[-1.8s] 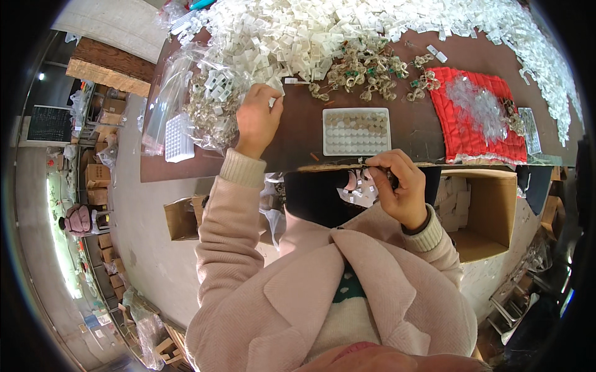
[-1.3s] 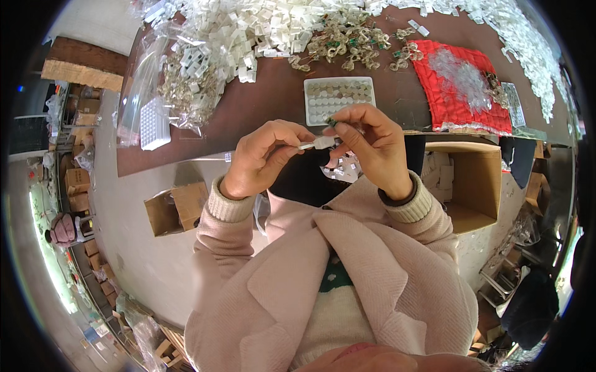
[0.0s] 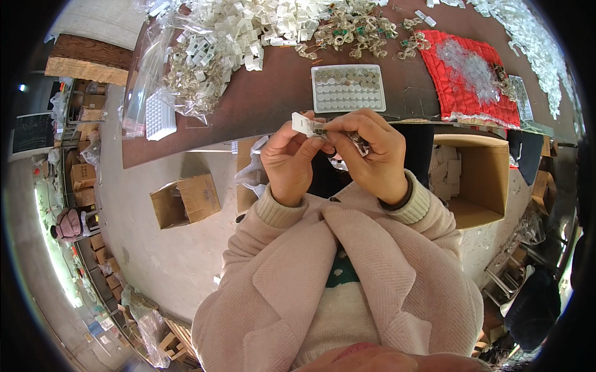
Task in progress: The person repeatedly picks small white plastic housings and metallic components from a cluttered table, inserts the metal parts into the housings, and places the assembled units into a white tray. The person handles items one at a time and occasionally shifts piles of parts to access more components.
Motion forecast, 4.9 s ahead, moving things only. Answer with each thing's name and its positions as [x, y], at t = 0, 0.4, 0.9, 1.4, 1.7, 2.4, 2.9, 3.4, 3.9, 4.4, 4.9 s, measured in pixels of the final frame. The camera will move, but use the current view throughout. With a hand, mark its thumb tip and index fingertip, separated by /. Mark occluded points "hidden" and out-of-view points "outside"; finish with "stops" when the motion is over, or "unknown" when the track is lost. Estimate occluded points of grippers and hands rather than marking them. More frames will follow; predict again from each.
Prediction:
white hinged plastic housing: [306, 126] [309, 128] [309, 130] [298, 119] [301, 118] [325, 120] [306, 120] [301, 123] [300, 123] [284, 114] [309, 111]
coiled LED wire with green circuit board: [356, 140] [357, 143] [353, 144] [334, 148] [328, 149] [329, 172] [343, 144] [339, 144] [330, 139] [313, 140] [317, 146]
left hand: [317, 140]/[306, 114] [316, 146]/[303, 129] [313, 146]/[300, 136] [301, 138]/[291, 129] [302, 138]/[294, 129] [312, 135]/[312, 130] [311, 140]/[298, 130] [306, 143]/[293, 133] [301, 141]/[291, 134] [281, 128]/[279, 121] [302, 124]/[301, 116]
right hand: [335, 136]/[332, 126] [333, 142]/[330, 131] [331, 145]/[326, 131] [325, 150]/[320, 131] [322, 155]/[319, 138] [338, 147]/[331, 134] [326, 146]/[333, 130] [321, 146]/[331, 131] [321, 144]/[331, 128] [337, 127]/[336, 116] [372, 89]/[369, 83]

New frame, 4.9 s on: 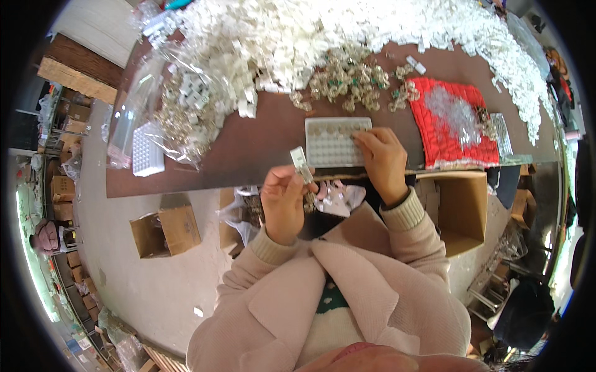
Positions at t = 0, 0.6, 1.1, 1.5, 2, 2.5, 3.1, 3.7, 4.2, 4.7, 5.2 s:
white hinged plastic housing: [302, 165] [314, 162] [319, 162] [316, 161] [323, 163] [318, 167] [317, 185] [308, 185] [317, 184] [324, 186] [332, 190]
coiled LED wire with green circuit board: [308, 199] [321, 199] [317, 203] [316, 199] [324, 204] [312, 210] [309, 214] [311, 214] [314, 210] [320, 212] [326, 217]
left hand: [294, 177]/[294, 169] [305, 178]/[305, 167] [309, 178]/[310, 171] [307, 173]/[308, 166] [314, 177]/[316, 169] [304, 180]/[310, 171] [297, 179]/[309, 174] [294, 184]/[311, 170] [305, 176]/[312, 182] [313, 179]/[318, 183] [319, 188]/[326, 176]
right hand: [361, 141]/[359, 135] [332, 175]/[329, 167] [333, 172]/[323, 168] [372, 144]/[370, 134] [336, 170]/[337, 163] [326, 191]/[322, 178] [322, 196]/[318, 183] [320, 196]/[313, 184] [441, 137]/[443, 132] [436, 131]/[438, 129] [388, 168]/[379, 163]

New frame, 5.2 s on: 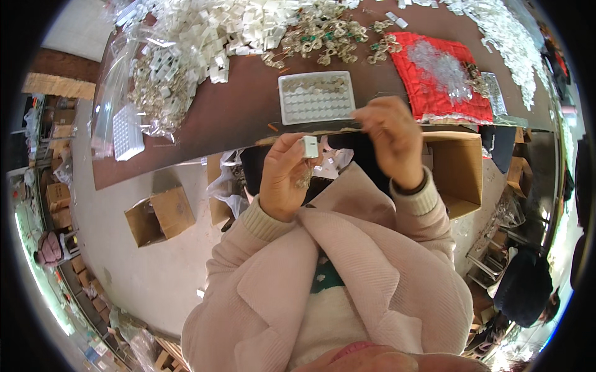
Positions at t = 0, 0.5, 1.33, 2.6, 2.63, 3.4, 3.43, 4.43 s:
white hinged plastic housing: [310, 146] [311, 156] [226, 104] hidden hidden hidden hidden hidden
coiled LED wire with green circuit board: [305, 176] [299, 181] [232, 134] hidden hidden hidden hidden hidden
coiled LED wire with green circuit board: hidden hidden [377, 52] [308, 148] [308, 148] [326, 124] [326, 123] [324, 144]
left hand: [295, 144]/[303, 132] [301, 156]/[302, 143] [219, 118]/[208, 105] [299, 146]/[302, 137] [298, 145]/[301, 136] [227, 79]/[215, 83] [227, 79]/[216, 82] [287, 150]/[277, 139]
right hand: [370, 121]/[359, 114] [324, 155]/[316, 142] [383, 59]/[380, 52] [314, 149]/[309, 138] [314, 148]/[310, 137] [331, 125]/[328, 118] [332, 124]/[329, 118] [311, 141]/[308, 133]

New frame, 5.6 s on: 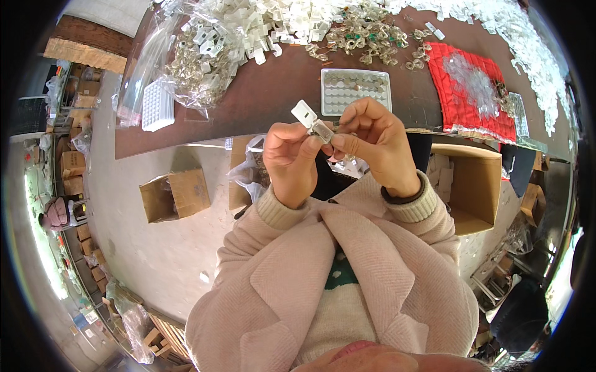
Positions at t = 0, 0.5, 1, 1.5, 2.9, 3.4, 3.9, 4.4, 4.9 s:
white hinged plastic housing: [312, 122] [296, 113] [304, 111] [307, 109] [314, 106] [311, 103] [308, 107] [314, 115] [324, 121]
coiled LED wire with green circuit board: [345, 135] [319, 141] [318, 143] [321, 143] [320, 142] [320, 146] [317, 142] [317, 156] [329, 159]
left hand: [315, 143]/[301, 132] [294, 126]/[290, 118] [298, 124]/[297, 114] [299, 121]/[299, 112] [308, 122]/[306, 112] [304, 120]/[304, 112] [298, 118]/[299, 111] [300, 127]/[305, 120] [309, 131]/[315, 126]
right hand: [335, 142]/[342, 121] [372, 101]/[369, 91] [358, 91]/[355, 81] [357, 90]/[350, 80] [328, 123]/[323, 111] [328, 126]/[312, 107] [341, 85]/[335, 76] [325, 127]/[321, 117] [335, 122]/[332, 108]

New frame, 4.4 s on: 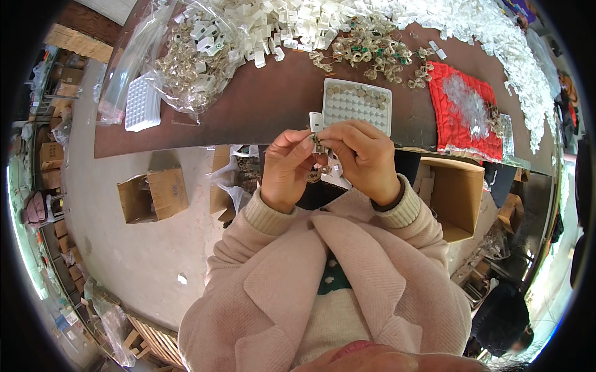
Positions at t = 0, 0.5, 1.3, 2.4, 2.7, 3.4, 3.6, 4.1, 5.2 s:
white hinged plastic housing: [317, 129] [327, 137] [325, 151] [331, 151] [343, 153] [339, 158] [345, 157] hidden hidden
coiled LED wire with green circuit board: [317, 172] [329, 177] [321, 185] [324, 180] [331, 181] [332, 178] [341, 175] hidden hidden
left hand: [301, 141]/[306, 134] [311, 147]/[317, 141] [309, 148]/[327, 135] [320, 143]/[319, 153] [332, 151]/[338, 141] [333, 159]/[332, 148] [336, 161]/[335, 149] [199, 50]/[189, 31] [357, 122]/[360, 101]
right hand: [328, 144]/[325, 133] [340, 141]/[337, 126] [334, 159]/[335, 153] [446, 107]/[447, 100] [414, 134]/[409, 122] [353, 167]/[348, 147] [356, 161]/[358, 154] [394, 79]/[407, 72] [423, 103]/[426, 96]

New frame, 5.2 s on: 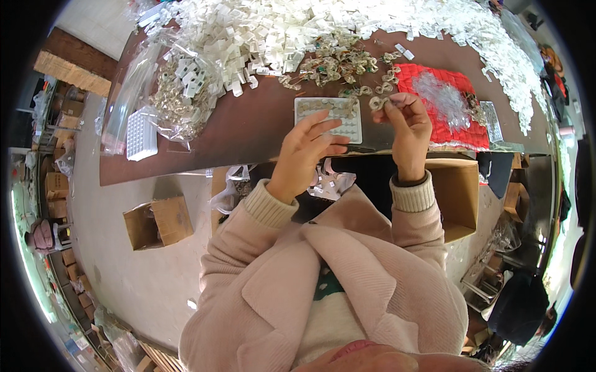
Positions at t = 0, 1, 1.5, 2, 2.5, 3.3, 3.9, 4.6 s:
coiled LED wire with green circuit board: [380, 104] [275, 138] [276, 130] [281, 131] [288, 135] [322, 144] [332, 148] [350, 145]
coiled LED wire with green circuit board: [359, 92] [253, 114] [258, 119] [255, 114] [270, 94] stops
left hand: [326, 133]/[328, 114] [267, 142]/[262, 129] [264, 139]/[260, 132] [257, 134]/[254, 131] [262, 136]/[256, 120] [253, 95]/[258, 84] [256, 86]/[247, 83] [254, 98]/[251, 89]
right hand: [388, 105]/[390, 98] [279, 141]/[271, 125] [281, 132]/[274, 125] [295, 130]/[284, 122] [295, 138]/[289, 127] [315, 143]/[312, 134] [319, 143]/[318, 136] [330, 137]/[329, 129]

